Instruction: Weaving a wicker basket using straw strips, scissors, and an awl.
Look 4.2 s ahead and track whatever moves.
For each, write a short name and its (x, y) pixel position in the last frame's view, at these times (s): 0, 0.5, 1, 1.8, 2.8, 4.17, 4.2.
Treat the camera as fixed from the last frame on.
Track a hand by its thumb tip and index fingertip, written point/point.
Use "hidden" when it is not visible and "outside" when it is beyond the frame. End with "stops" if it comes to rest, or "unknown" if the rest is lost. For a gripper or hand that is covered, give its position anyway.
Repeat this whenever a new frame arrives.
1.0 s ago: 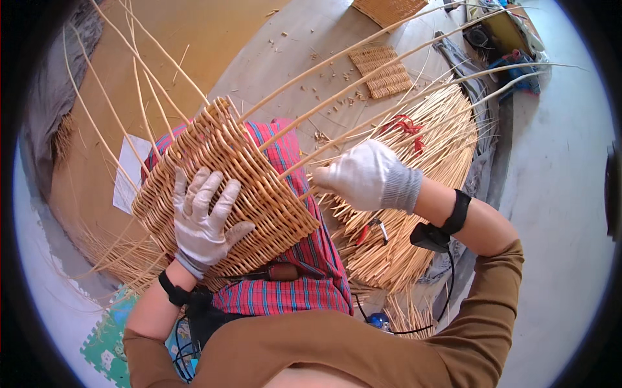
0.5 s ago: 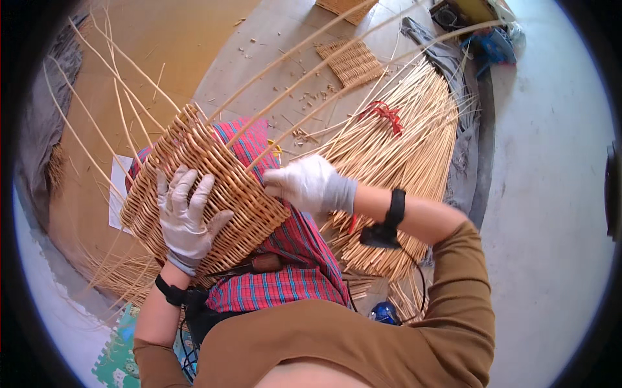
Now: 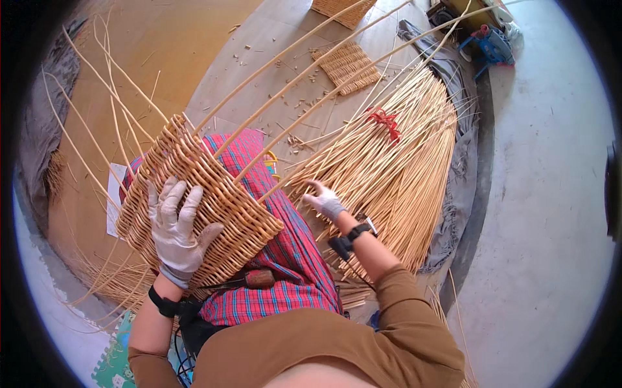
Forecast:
woven wicker basket base: (198, 204) (201, 204) (193, 203) (192, 204) (199, 201) (180, 222) (181, 223)
long straw strip: (358, 118) (370, 116) (377, 119) (378, 130) (411, 51) (257, 59) (257, 60)
long straw strip: hidden (362, 150) (392, 144) (391, 141) (425, 96) (299, 52) (299, 54)
wooden-handled awl: (248, 280) (248, 280) (248, 280) (248, 280) (251, 279) (292, 232) (292, 232)
left hand: (221, 225)/(199, 188) (221, 223)/(198, 186) (223, 220)/(200, 186) (225, 218)/(202, 187) (255, 210)/(288, 163) (232, 216)/(229, 146) (233, 217)/(230, 146)
right hand: (305, 192)/(310, 181) (331, 178)/(329, 168) (308, 190)/(312, 179) (290, 223)/(285, 217) (262, 287)/(249, 269) (305, 258)/(291, 228) (305, 257)/(291, 227)

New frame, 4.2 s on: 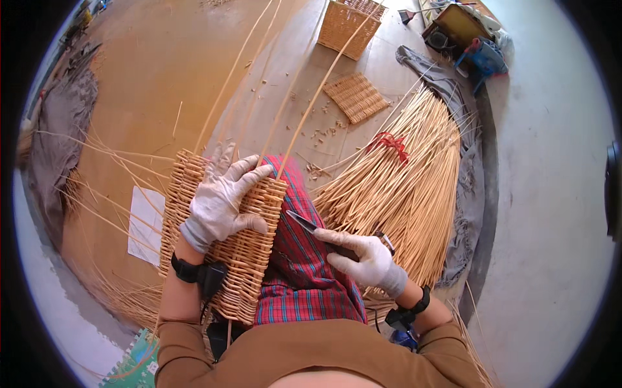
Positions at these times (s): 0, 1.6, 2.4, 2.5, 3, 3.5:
woven wicker basket base: (222, 233) (228, 224) (223, 216) (222, 218) (217, 222) (220, 205)
long straw strip: (287, 95) (293, 95) (288, 99) (287, 100) (298, 66) (317, 42)
long straw strip: (320, 89) (316, 102) (314, 96) (313, 97) (323, 72) (343, 58)
wooden-handled awl: (323, 238) (324, 225) (317, 210) (316, 219) (305, 214) (306, 210)
left hand: (270, 227)/(266, 167) (271, 231)/(269, 174) (273, 236)/(280, 186) (273, 238)/(279, 188) (277, 226)/(279, 188) (276, 207)/(272, 173)
right hand: (334, 260)/(320, 234) (341, 245)/(321, 226) (332, 227)/(309, 206) (331, 230)/(308, 220) (316, 228)/(291, 210) (324, 238)/(287, 196)

